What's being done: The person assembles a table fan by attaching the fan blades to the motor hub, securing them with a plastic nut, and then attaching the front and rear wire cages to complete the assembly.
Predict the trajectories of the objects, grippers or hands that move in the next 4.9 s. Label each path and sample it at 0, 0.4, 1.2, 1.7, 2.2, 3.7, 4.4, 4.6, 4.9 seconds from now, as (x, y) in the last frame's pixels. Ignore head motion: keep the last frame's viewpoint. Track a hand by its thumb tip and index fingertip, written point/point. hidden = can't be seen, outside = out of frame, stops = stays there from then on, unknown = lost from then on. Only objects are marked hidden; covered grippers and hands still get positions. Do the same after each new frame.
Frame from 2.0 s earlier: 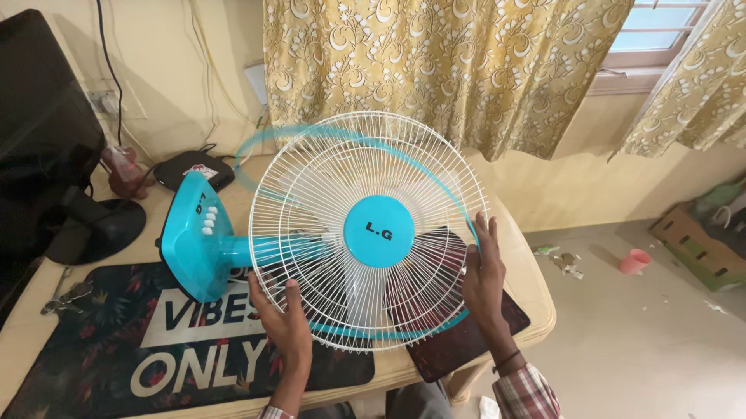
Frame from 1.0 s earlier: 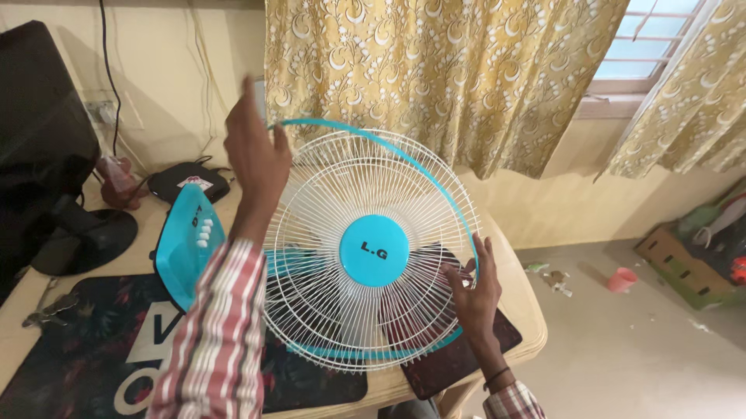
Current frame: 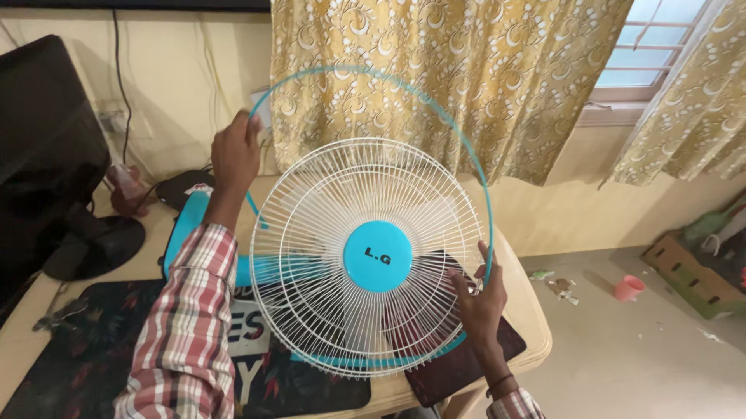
teal plastic rim ring: (459, 133) (478, 113) (452, 158) (441, 168) (445, 173) (453, 163) (449, 164) (447, 163) (441, 161)
left hand: (258, 119)/(254, 124) (248, 135)/(252, 122) (279, 234)/(276, 214) (259, 247)/(243, 226) (255, 268)/(249, 252) (251, 254)/(247, 242) (245, 246)/(239, 234) (247, 244)/(238, 234) (245, 241)/(242, 240)
right hand: (450, 274)/(483, 246) (446, 271)/(489, 248) (450, 267)/(467, 248) (457, 266)/(474, 248) (467, 259)/(499, 250) (488, 247)/(482, 239) stops

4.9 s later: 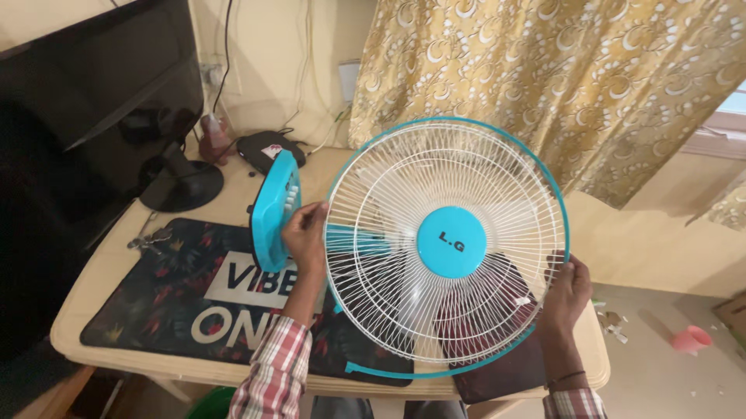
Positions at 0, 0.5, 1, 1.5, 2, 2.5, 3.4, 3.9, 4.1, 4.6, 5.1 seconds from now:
teal plastic rim ring: (537, 162) (535, 156) (535, 163) (534, 168) (548, 176) (548, 175) (546, 174) (546, 172) stops
left hand: (325, 204)/(321, 203) (299, 206)/(325, 201) (294, 208)/(317, 218) (323, 203)/(322, 212) (330, 201)/(332, 202) (329, 202)/(330, 205) (329, 202)/(318, 200) (329, 201)/(315, 200) (329, 199)/(318, 196) (331, 199)/(313, 198) (335, 198)/(332, 192)

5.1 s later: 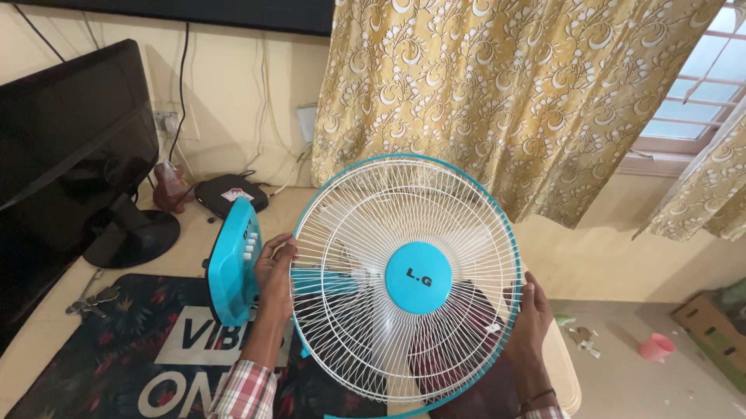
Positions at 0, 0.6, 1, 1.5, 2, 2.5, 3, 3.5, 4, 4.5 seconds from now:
teal plastic rim ring: (492, 199) (490, 197) (494, 203) (499, 210) stops
right hand: (531, 286)/(520, 275) (526, 285)/(513, 277) (527, 287)/(513, 280) (527, 289)/(518, 277) (529, 294)/(520, 282) (531, 289)/(518, 283) (528, 283)/(510, 288) stops

